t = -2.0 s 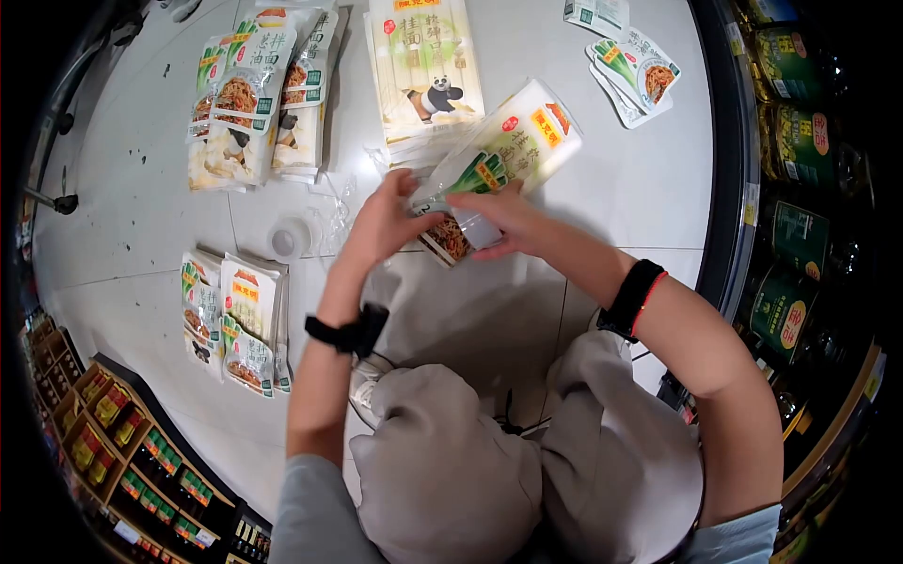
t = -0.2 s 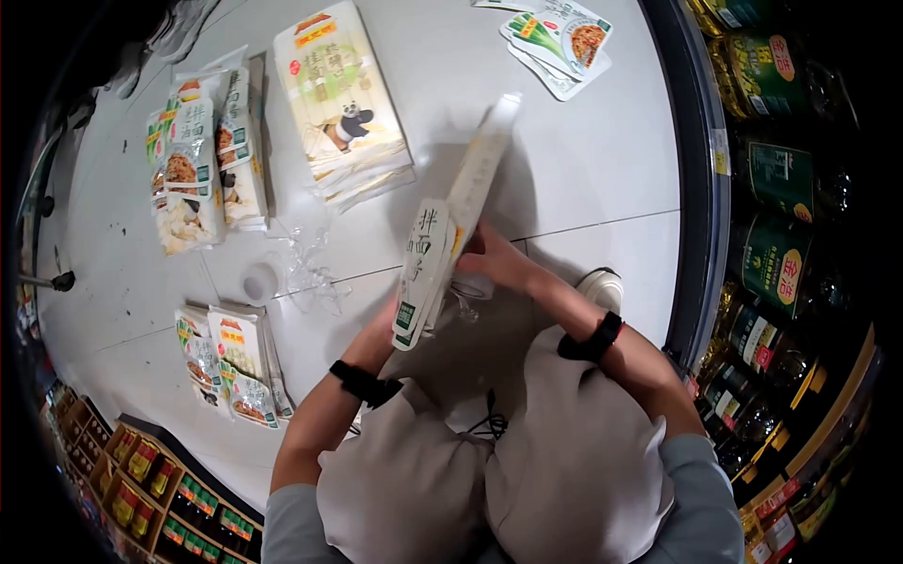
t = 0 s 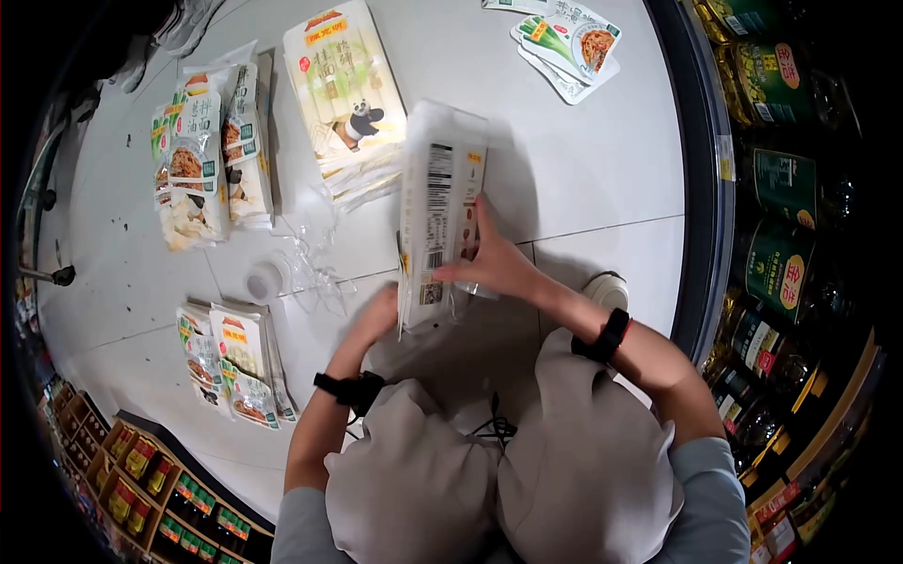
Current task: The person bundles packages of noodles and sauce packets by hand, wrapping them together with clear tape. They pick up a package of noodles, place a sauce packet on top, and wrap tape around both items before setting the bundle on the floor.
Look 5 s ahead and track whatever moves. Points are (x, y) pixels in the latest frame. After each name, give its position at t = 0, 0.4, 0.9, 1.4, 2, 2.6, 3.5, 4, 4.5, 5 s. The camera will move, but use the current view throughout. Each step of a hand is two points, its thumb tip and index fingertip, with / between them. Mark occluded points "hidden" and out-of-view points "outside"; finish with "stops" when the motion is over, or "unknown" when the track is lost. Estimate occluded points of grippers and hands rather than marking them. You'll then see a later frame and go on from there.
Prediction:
noodle package with green sauce packet: (443, 214) (435, 217) (435, 216) (436, 216) (444, 214) (443, 218) (362, 202) (372, 208) (425, 224) (425, 206)
roll of clear tape: (483, 289) hidden hidden hidden (503, 294) hidden hidden (478, 236) (463, 298) (482, 288)
left hand: (409, 285)/(426, 290) (423, 302)/(393, 276) (433, 295)/(428, 287) (428, 292)/(423, 290) (420, 279)/(390, 256) (416, 282)/(436, 257) (371, 287)/(359, 272) (379, 289)/(371, 263) (418, 317)/(446, 323) (415, 275)/(388, 241)
right hand: (441, 270)/(483, 191) (429, 273)/(483, 193) (438, 290)/(459, 229) (442, 295)/(473, 295) (479, 282)/(511, 278) (484, 283)/(481, 238) (387, 276)/(383, 200) (466, 252)/(464, 233) (427, 271)/(409, 249) (428, 265)/(427, 237)

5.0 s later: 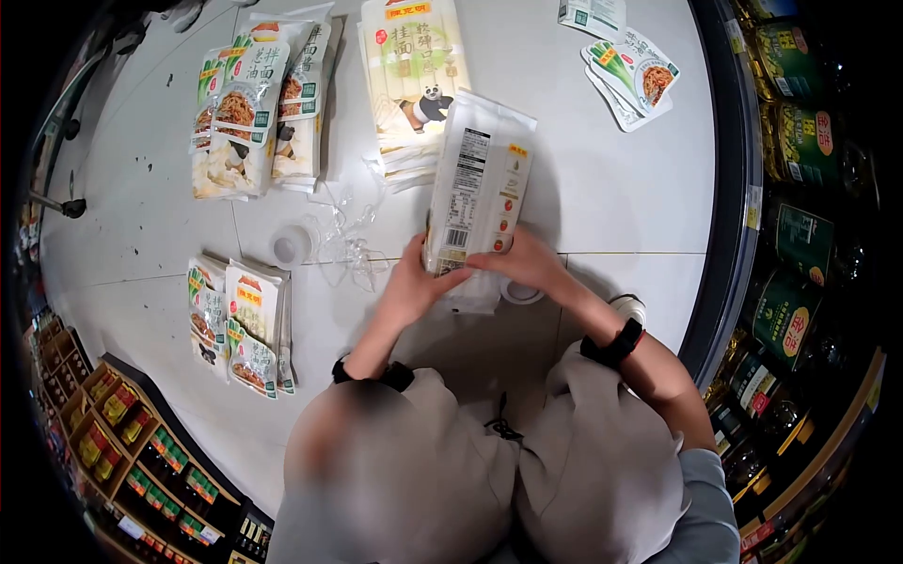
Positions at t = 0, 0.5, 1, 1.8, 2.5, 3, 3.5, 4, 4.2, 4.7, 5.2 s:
noodle package with green sauce packet: (480, 200) (490, 205) (479, 222) (505, 222) (511, 220) (510, 220) (523, 229) (509, 210) (509, 211) (492, 220) (508, 204)
roll of clear tape: (521, 289) (582, 295) (536, 292) (556, 305) (555, 307) (559, 308) (545, 305) (537, 296) (558, 302) (538, 293) (543, 309)
left hand: (459, 265)/(436, 227) (468, 248)/(462, 230) (437, 251)/(434, 239) (474, 227)/(470, 227) (463, 268)/(470, 259) (467, 256)/(463, 237) (468, 267)/(498, 272) (456, 253)/(453, 248) (466, 259)/(459, 246) (459, 287)/(481, 292) (463, 272)/(463, 264)
right hand: (474, 258)/(474, 230) (551, 275)/(552, 248) (484, 272)/(501, 189) (533, 275)/(547, 238) (526, 273)/(529, 262) (530, 272)/(523, 263) (529, 276)/(521, 244) (503, 266)/(507, 228) (542, 280)/(540, 256) (504, 264)/(498, 220) (509, 272)/(528, 234)

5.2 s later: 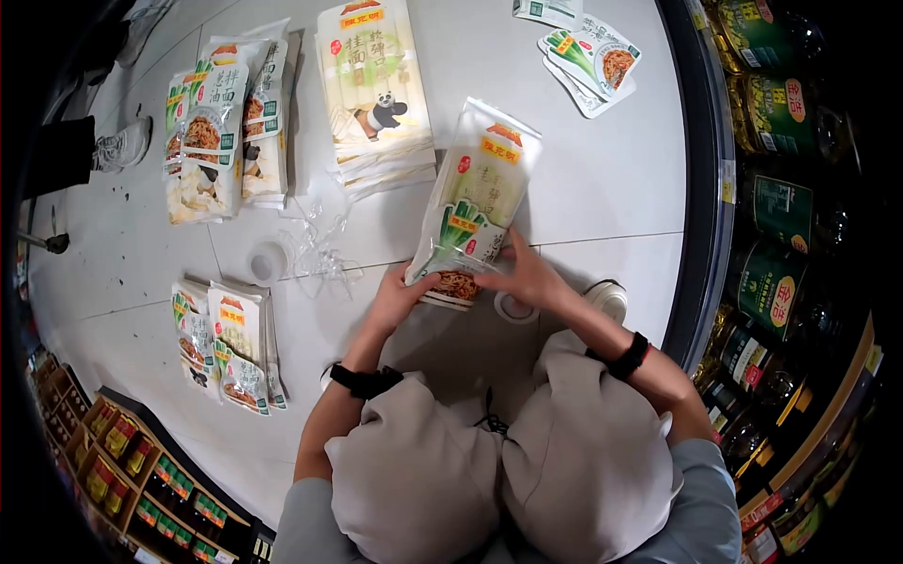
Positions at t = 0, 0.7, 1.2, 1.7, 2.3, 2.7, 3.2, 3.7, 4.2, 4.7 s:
noodle package with green sauce packet: (474, 202) (493, 221) (473, 212) (466, 205) (428, 182) (421, 173) (469, 190) (479, 191) (490, 167) (472, 174)
roll of clear tape: (516, 303) (510, 295) (516, 288) (495, 288) (483, 258) (537, 236) (598, 211) stops
left hand: (436, 273)/(435, 265) (429, 266)/(458, 263) (428, 272)/(460, 269) (428, 265)/(455, 258) (419, 265)/(443, 253) (408, 251)/(440, 245) (418, 253)/(446, 248) (433, 251)/(459, 244) (477, 238)/(489, 224) (439, 230)/(447, 227)
right hand: (480, 269)/(497, 230) (507, 272)/(477, 218) (501, 266)/(481, 220) (490, 253)/(479, 264) (464, 222)/(457, 228) (513, 235)/(508, 235) (562, 227)/(569, 198) (499, 221)/(490, 229) (499, 205)/(472, 196) (504, 201)/(491, 207)

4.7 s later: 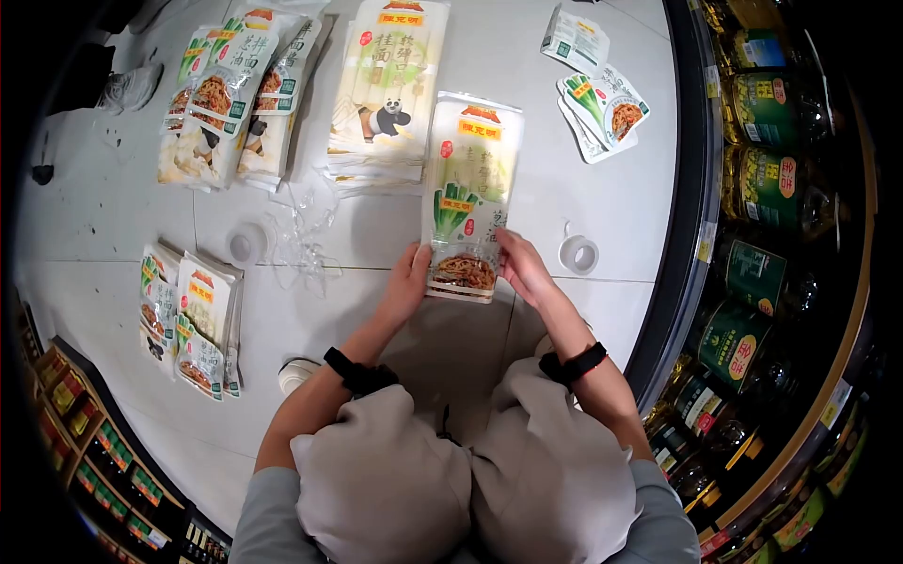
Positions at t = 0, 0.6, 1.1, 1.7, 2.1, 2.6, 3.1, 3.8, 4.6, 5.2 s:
noodle package with green sauce packet: (471, 196) (464, 197) (463, 197) (459, 198) (462, 197) (466, 196) (462, 196) (464, 196) (499, 174) (490, 172)
left hand: (429, 245)/(436, 243) (426, 247)/(426, 245) (416, 254)/(409, 248) (406, 266)/(400, 274) (405, 266)/(396, 273) (413, 263)/(406, 237) (415, 260)/(408, 237) (467, 198)/(464, 148) (522, 181)/(513, 161) (505, 175)/(499, 167)
right hand: (496, 228)/(483, 232) (482, 225)/(478, 222) (445, 207)/(449, 181) (446, 209)/(443, 195) (454, 205)/(461, 193) (480, 213)/(485, 208) (472, 207)/(472, 200) (459, 296)/(470, 270) (537, 245)/(536, 227) (535, 233)/(531, 224)

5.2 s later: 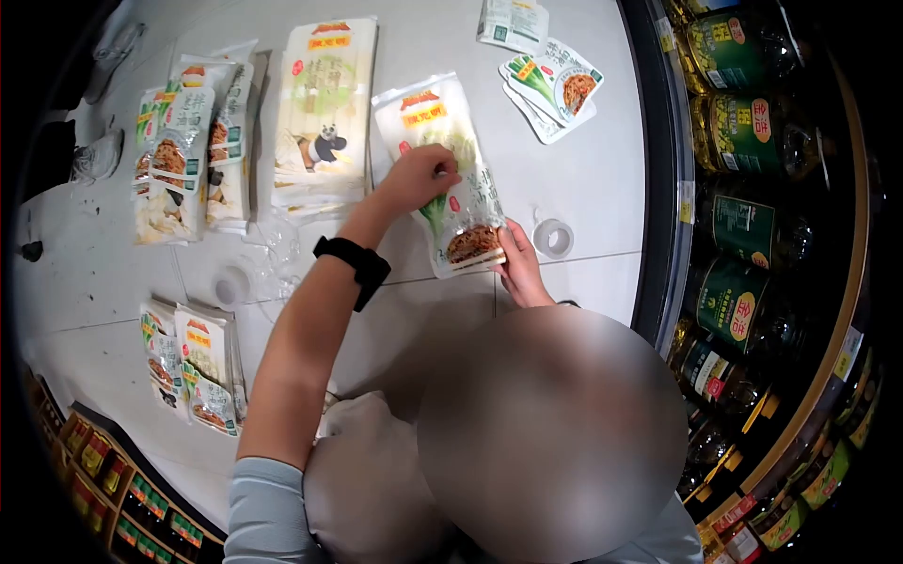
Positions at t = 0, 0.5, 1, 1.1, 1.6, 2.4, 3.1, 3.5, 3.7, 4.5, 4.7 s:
noodle package with green sauce packet: (442, 175) (413, 195) (408, 201) (407, 201) (406, 202) (401, 207) (402, 207) (400, 214) stops
left hand: (456, 176)/(448, 169) (412, 240)/(417, 232) (419, 263)/(396, 243) (442, 284)/(422, 261) (411, 264)/(392, 260) (408, 262)/(401, 252) (403, 262)/(401, 257) (389, 272)/(388, 265) (387, 272)/(389, 264) (375, 252)/(375, 247) (372, 271)/(371, 265)
right hand: (499, 227)/(496, 217) (466, 300)/(459, 273) (473, 257)/(467, 237) (464, 257)/(459, 240) (456, 252)/(457, 248) (435, 245)/(432, 240) (420, 242)/(419, 241) (405, 256)/(405, 254) (400, 259)/(400, 255) (388, 278)/(390, 273) (389, 269)/(392, 264)

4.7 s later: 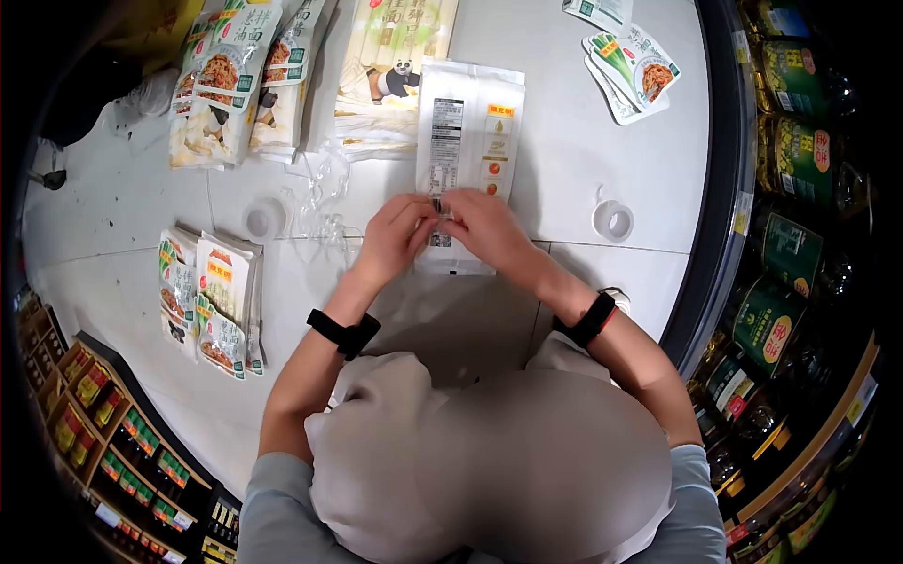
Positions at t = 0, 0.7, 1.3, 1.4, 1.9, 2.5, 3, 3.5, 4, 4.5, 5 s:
noodle package with green sauce packet: (467, 165) (466, 167) (464, 170) (464, 170) (461, 171) (399, 177) (426, 185) (425, 180) (415, 183) (368, 201) (237, 295)
left hand: (431, 217)/(431, 210) (442, 225)/(439, 215) (432, 230)/(414, 206) (438, 225)/(419, 203) (413, 208)/(409, 185) (377, 206)/(381, 189) (397, 259)/(396, 235) (385, 226)/(401, 215) (387, 225)/(383, 193) (276, 300)/(312, 253) (196, 380)/(197, 361)
right hand: (449, 219)/(453, 214) (477, 210)/(488, 189) (485, 191)/(480, 194) (485, 191)/(485, 193) (461, 223)/(477, 176) (433, 200)/(425, 180) (437, 203)/(433, 185) (440, 198)/(433, 184) (454, 163)/(437, 161) (424, 163)/(390, 168) (264, 334)/(255, 311)

